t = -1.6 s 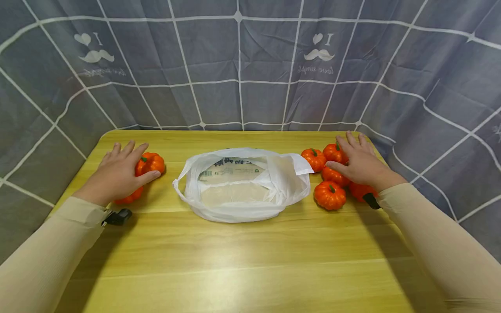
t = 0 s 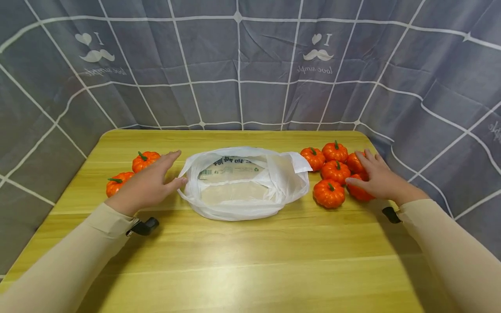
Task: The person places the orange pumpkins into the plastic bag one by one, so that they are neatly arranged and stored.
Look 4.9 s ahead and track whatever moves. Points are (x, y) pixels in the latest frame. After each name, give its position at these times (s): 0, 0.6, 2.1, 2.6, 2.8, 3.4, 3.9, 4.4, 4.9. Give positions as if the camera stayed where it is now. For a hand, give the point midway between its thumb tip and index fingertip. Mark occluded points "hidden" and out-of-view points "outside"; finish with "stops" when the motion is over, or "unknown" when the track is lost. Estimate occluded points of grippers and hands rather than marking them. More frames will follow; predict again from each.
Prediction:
small orange pumpkin: (360, 188) (360, 188) (352, 164) (289, 152) (253, 155) (216, 169) (213, 173) (209, 173) (208, 173)
left hand: (181, 165) (188, 170) (192, 176) stops
right hand: (349, 166) (354, 178) (344, 161) (281, 151) (246, 155) (211, 166) (207, 171) stops

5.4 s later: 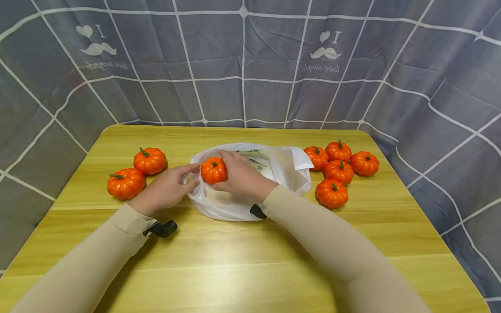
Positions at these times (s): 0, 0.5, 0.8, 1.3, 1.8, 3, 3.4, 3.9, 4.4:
small orange pumpkin: (331, 193) (331, 193) (331, 193) (331, 193) (332, 191) (333, 192) (337, 184) (340, 160) (300, 145)
right hand: (213, 168) (258, 143) (314, 139) (330, 178) (328, 191) (328, 191) (332, 183) (334, 159) (295, 146)

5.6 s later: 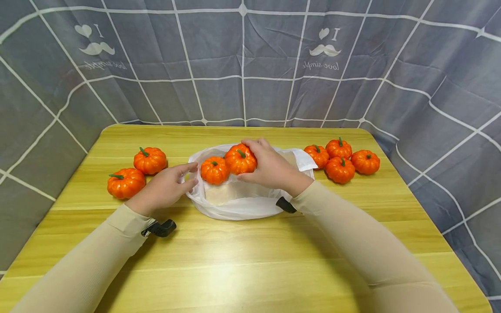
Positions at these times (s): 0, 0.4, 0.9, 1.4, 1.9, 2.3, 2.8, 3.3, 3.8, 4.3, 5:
small orange pumpkin: (241, 160) (240, 164) (242, 168) (243, 170) stops
right hand: (236, 159) (235, 164) (237, 167) (239, 168) (239, 169) (239, 169) (241, 168) (272, 142) (335, 141) (339, 160) (336, 168)

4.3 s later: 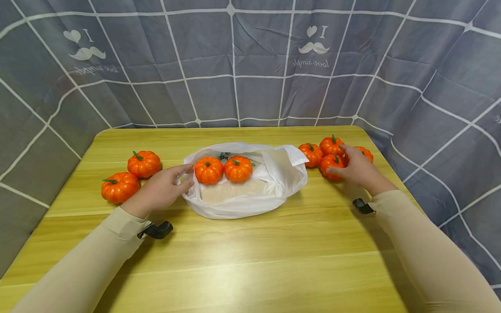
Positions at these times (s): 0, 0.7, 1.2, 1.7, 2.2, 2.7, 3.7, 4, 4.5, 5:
small orange pumpkin: (332, 167) (332, 167) (334, 158) (307, 133) (257, 147) (248, 160) (265, 164) stops
right hand: (332, 157) (330, 165) (332, 156) (305, 134) (254, 149) (245, 160) (262, 163) stops

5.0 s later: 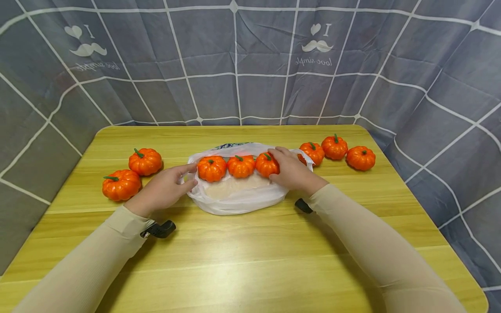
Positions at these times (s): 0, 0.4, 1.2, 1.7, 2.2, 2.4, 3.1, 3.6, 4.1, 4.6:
right hand: (266, 164) (266, 162) (264, 160) (264, 150) (297, 129) (306, 131) (310, 142) (307, 149) (305, 153) (305, 154)

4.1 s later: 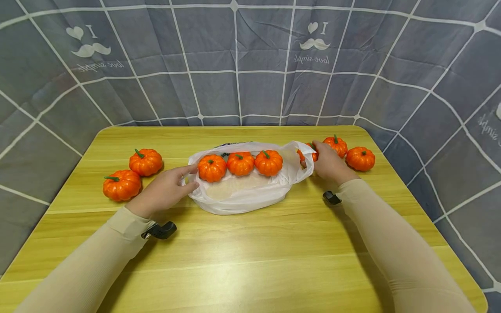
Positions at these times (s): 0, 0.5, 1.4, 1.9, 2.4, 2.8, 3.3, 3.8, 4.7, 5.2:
small orange pumpkin: (309, 153) (308, 153) (311, 138) (311, 122) (279, 129) (246, 148) (223, 171) (218, 184) stops
right hand: (305, 152) (304, 152) (310, 137) (311, 120) (280, 128) (245, 148) (220, 171) (214, 185) (218, 187) (218, 186)

